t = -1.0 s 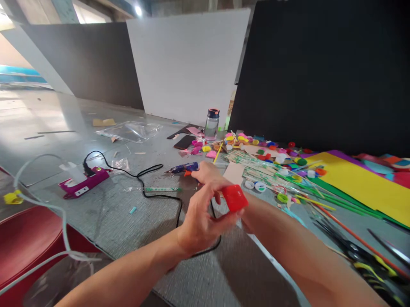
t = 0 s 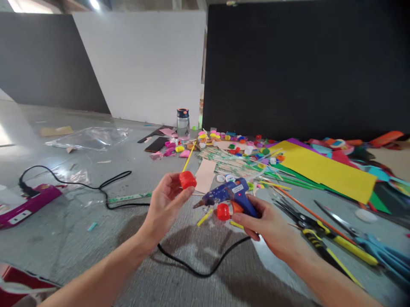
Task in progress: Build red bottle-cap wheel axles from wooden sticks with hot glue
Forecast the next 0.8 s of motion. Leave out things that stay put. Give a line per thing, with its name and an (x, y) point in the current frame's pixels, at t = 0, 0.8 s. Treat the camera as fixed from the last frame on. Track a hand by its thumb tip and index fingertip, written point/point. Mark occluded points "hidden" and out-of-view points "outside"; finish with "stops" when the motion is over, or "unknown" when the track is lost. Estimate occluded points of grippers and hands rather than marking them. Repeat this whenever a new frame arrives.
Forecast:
red bottle-cap wheel: (187, 180) (156, 172)
blue hot glue gun: (229, 194) (229, 202)
left hand: (193, 186)/(186, 178) (169, 179)/(153, 166)
right hand: (229, 212)/(239, 214) (240, 213)/(235, 222)

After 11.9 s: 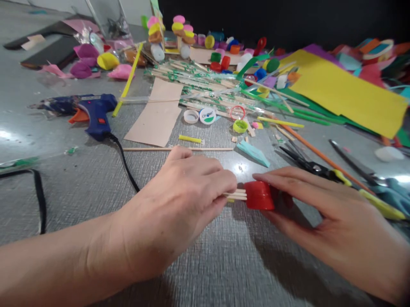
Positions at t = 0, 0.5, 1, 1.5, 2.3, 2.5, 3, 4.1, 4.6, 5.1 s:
red bottle-cap wheel: (259, 196) (259, 193) (253, 191) (256, 188) (258, 183) (258, 184) (257, 185) (262, 186) (263, 188) (255, 188)
red bottle-cap wheel with wooden sticks: (231, 195) (231, 193) (226, 190) (195, 182) (198, 182) (198, 183) (199, 182) (230, 185) (233, 188) (226, 187)
left hand: (229, 196)/(231, 205) (227, 192)/(231, 200) (227, 193)/(226, 195) (190, 192)/(179, 187) (199, 193)/(188, 190) (197, 193)/(189, 189) (196, 190)/(186, 190) (228, 185)/(221, 190) (229, 189)/(220, 200) (229, 193)/(221, 194)
right hand: (265, 206)/(250, 185) (265, 203)/(253, 187) (257, 203)/(248, 185) (260, 200)/(250, 186) (260, 192)/(252, 180) (260, 192)/(252, 181) (260, 193)/(252, 181) (266, 199)/(255, 176) (264, 199)/(257, 178) (260, 199)/(252, 180)

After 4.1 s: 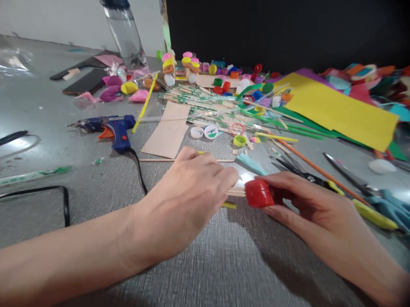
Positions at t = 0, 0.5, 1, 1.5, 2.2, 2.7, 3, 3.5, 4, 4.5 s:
red bottle-cap wheel: (259, 194) (259, 195) (253, 195) (253, 193) (255, 192) (254, 194) (254, 194) (255, 188) (251, 187) (254, 185)
red bottle-cap wheel with wooden sticks: (231, 192) (233, 195) (227, 193) (200, 191) (204, 188) (202, 193) (202, 193) (205, 179) (203, 175) (205, 179)
left hand: (229, 192)/(224, 197) (230, 196)/(222, 205) (230, 199)/(223, 200) (201, 205)/(189, 195) (207, 196)/(196, 195) (201, 203)/(193, 190) (202, 204)/(193, 194) (205, 183)/(195, 184) (202, 196)/(201, 173) (204, 184)/(197, 184)
right hand: (262, 205)/(253, 184) (261, 205)/(254, 186) (257, 205)/(250, 188) (256, 203)/(252, 182) (257, 199)/(251, 189) (257, 201)/(256, 172) (257, 202)/(251, 185) (255, 193)/(252, 186) (260, 193)/(259, 166) (259, 190)/(252, 182)

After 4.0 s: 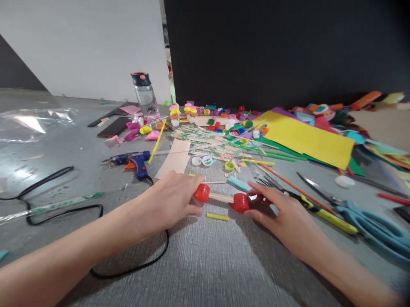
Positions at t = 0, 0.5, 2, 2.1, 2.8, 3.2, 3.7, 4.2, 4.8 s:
left hand: (204, 210)/(202, 193) (205, 201)/(200, 201) (186, 186)/(189, 183) (192, 192)/(194, 183) (208, 208)/(210, 195) (208, 207)/(210, 197) (207, 207)/(211, 198) (205, 210)/(209, 191) (204, 207)/(205, 194)
right hand: (248, 207)/(246, 185) (247, 204)/(242, 198) (227, 266)/(227, 270) (234, 248)/(228, 247) (249, 205)/(242, 200) (248, 205)/(242, 199) (246, 206)/(241, 202) (245, 210)/(240, 192) (244, 207)/(240, 196)

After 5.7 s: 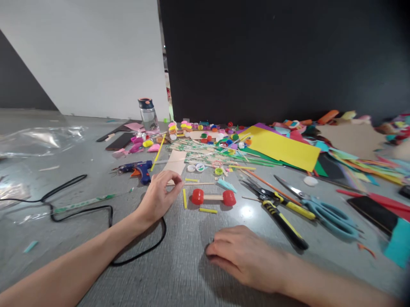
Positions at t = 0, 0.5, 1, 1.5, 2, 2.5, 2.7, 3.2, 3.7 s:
short yellow straw piece: (184, 199) (184, 199) (184, 199) (184, 199) (184, 199) (184, 199) (184, 199) (183, 202) (181, 206)
short yellow straw piece: (208, 211) (208, 211) (208, 211) (208, 211) (208, 211) (208, 211) (208, 211) (206, 212) (206, 224)
left hand: (181, 183)/(180, 185) (176, 180)/(172, 187) (182, 192)/(193, 186) (192, 203)/(199, 187) (195, 201)/(200, 191) (186, 186)/(190, 182) (181, 181)/(179, 187) (192, 194)/(188, 198) (183, 205)/(183, 209)
right hand: (211, 260)/(212, 261) (213, 262)/(213, 262) (213, 259)/(211, 260) (233, 202)/(231, 187) (233, 200)/(228, 197) (224, 227)/(218, 224) (219, 254)/(218, 260) (217, 222)/(211, 214) (217, 222)/(214, 226)

